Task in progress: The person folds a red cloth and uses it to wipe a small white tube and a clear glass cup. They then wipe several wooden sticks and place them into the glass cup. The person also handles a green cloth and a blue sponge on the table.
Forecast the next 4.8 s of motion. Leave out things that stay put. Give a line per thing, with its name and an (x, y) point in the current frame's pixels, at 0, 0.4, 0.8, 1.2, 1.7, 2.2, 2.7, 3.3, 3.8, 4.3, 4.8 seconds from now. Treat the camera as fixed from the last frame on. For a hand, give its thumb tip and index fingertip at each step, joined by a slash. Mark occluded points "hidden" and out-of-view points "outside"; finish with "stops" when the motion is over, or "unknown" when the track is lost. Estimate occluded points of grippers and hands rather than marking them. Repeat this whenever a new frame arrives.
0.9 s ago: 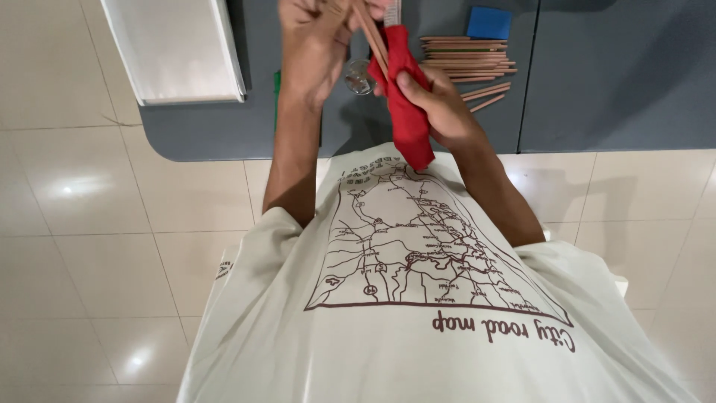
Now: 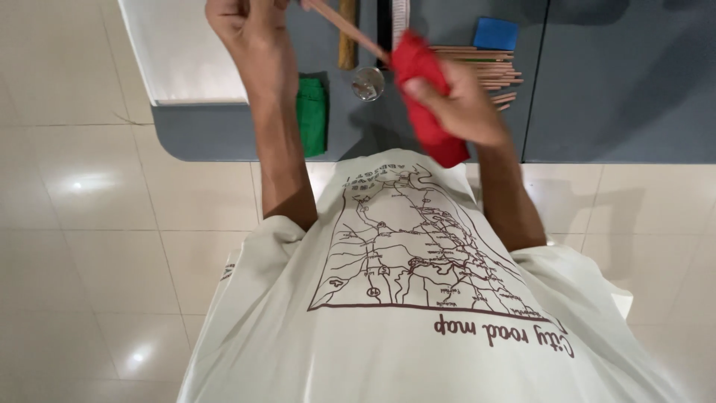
red cloth: (428, 98) (518, 82) (503, 91) (508, 87) (474, 116) (478, 108) (484, 107) (535, 70) (522, 76) (490, 103) (490, 104)
bunch of wooden pencils: (349, 29) (358, 66) (365, 80) (371, 79) (377, 77) (385, 70) (394, 61) stops
pair of wooden pencils: (505, 103) (505, 103) (505, 103) (505, 103) (508, 101) hidden hidden (569, 17) (593, 22) (529, 77) (528, 66)
left hand: outside (352, 48)/(350, 39) (380, 88)/(377, 77) (375, 85)/(375, 75) (376, 78)/(376, 67) (414, 73)/(417, 60) (477, 89)/(480, 78) (487, 79)/(486, 80) (474, 72)/(465, 65) (473, 46)/(478, 39) (472, 47)/(474, 32)
right hand: (415, 84)/(408, 74) (522, 48)/(508, 47) (510, 58)/(500, 63) (503, 72)/(516, 53) (470, 129)/(469, 100) (473, 119)/(480, 98) (472, 107)/(479, 90) (544, 35)/(519, 33) (521, 49)/(501, 59) (481, 81)/(467, 85) (474, 85)/(462, 68)

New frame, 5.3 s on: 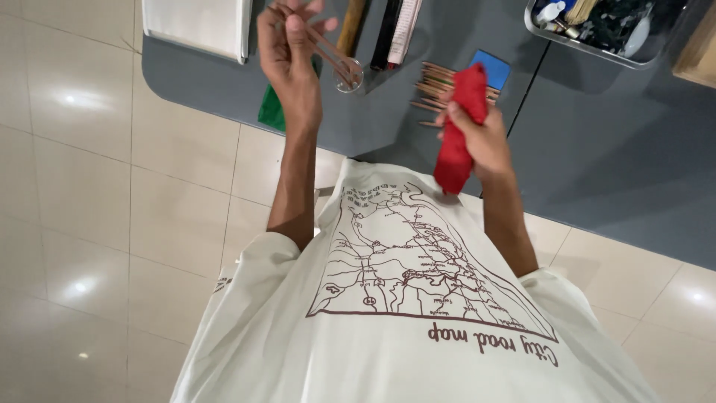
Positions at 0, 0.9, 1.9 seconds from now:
red cloth: (462, 128) (428, 143) (428, 150)
pair of wooden pencils: (321, 47) (331, 68) (332, 68)
left hand: (292, 25)/(303, 12) (307, 58)/(310, 47) (309, 53)/(312, 42)
right hand: (448, 108)/(442, 103) (415, 154)/(426, 131) (417, 163)/(426, 148)

